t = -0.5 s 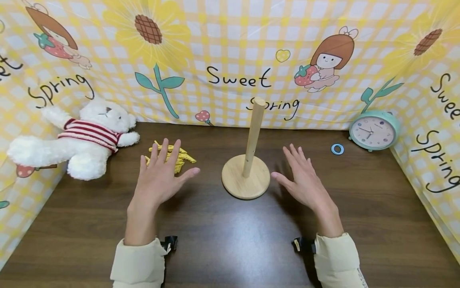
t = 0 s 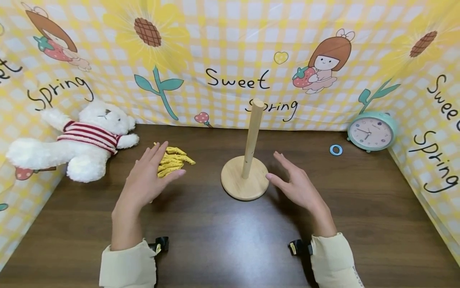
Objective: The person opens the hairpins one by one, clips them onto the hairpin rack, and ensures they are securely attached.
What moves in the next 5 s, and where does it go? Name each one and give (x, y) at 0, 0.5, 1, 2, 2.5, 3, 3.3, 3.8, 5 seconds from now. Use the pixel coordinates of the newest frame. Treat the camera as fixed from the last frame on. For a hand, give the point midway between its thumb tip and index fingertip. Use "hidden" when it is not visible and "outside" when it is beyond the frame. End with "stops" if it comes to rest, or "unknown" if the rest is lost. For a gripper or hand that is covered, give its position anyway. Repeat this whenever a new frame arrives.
yellow alligator hair clip: (170, 158) (170, 158) (170, 158) (170, 158) (163, 161) (162, 161) (161, 161) (162, 161) (177, 150)
left hand: (170, 156) (157, 161) (150, 164) (146, 168) (142, 168) (142, 168) (138, 166) (139, 167) (154, 154)
right hand: (262, 162) (259, 169) (255, 176) stops

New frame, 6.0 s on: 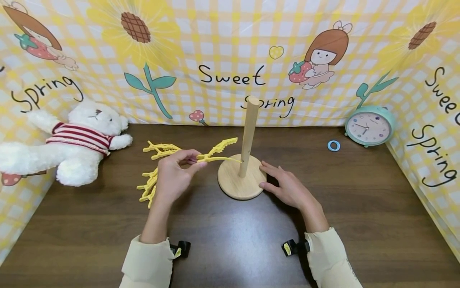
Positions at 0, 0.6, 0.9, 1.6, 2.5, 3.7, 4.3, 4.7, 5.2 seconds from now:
yellow alligator hair clip: (217, 152) (236, 157) (238, 158) stops
left hand: (196, 160) (215, 162) (218, 163) (219, 164) (217, 161) (148, 154) (138, 164) (137, 167) (139, 168)

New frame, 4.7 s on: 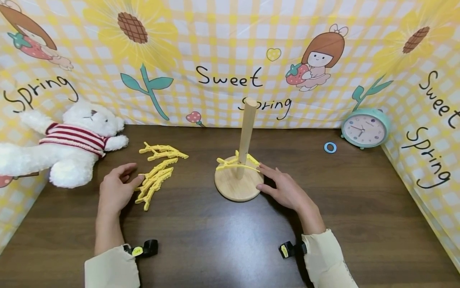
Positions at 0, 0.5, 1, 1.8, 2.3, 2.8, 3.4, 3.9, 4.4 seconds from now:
yellow alligator hair clip: (159, 168) (159, 168) (159, 168) (159, 167) (158, 168) (151, 159) (171, 149) (202, 148) (234, 155)
left hand: (133, 169) (134, 169) (138, 171) (138, 171) (138, 171) (130, 163) (148, 155) (179, 156) (208, 162)

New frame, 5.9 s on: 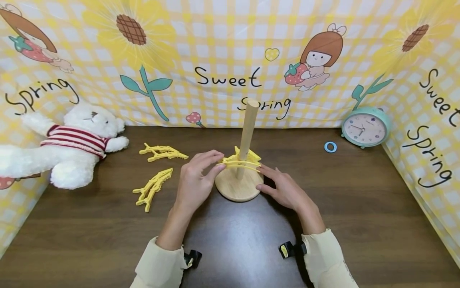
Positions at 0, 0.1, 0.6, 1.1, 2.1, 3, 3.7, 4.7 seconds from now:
left hand: (218, 161) (217, 161) (216, 160) (212, 158) (167, 152) (128, 170) (134, 180) (133, 177)

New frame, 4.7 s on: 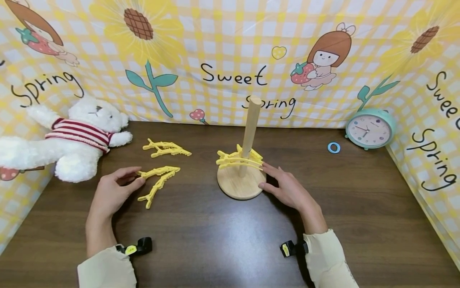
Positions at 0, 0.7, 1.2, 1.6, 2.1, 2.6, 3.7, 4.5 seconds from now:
yellow alligator hair clip: (159, 171) (165, 154) (190, 147) (199, 143) (212, 141) (234, 148) (241, 152) (241, 153)
left hand: (137, 172) (144, 157) (167, 150) (175, 147) (190, 149) (211, 155) (222, 156) (222, 154)

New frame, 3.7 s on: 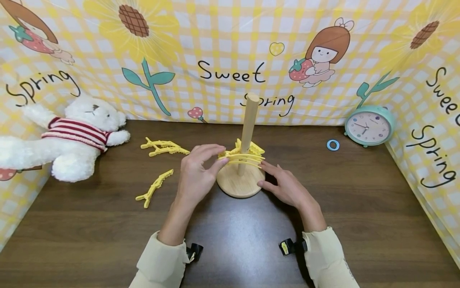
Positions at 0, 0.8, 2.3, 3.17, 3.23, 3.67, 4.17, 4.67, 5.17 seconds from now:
yellow alligator hair clip: (154, 187) (154, 187) (154, 187) (154, 187) (154, 187) (150, 186) (151, 175) stops
left hand: (220, 154) (219, 153) (180, 154) (150, 179) (149, 180) (145, 182) (142, 178) (145, 183) (143, 182)

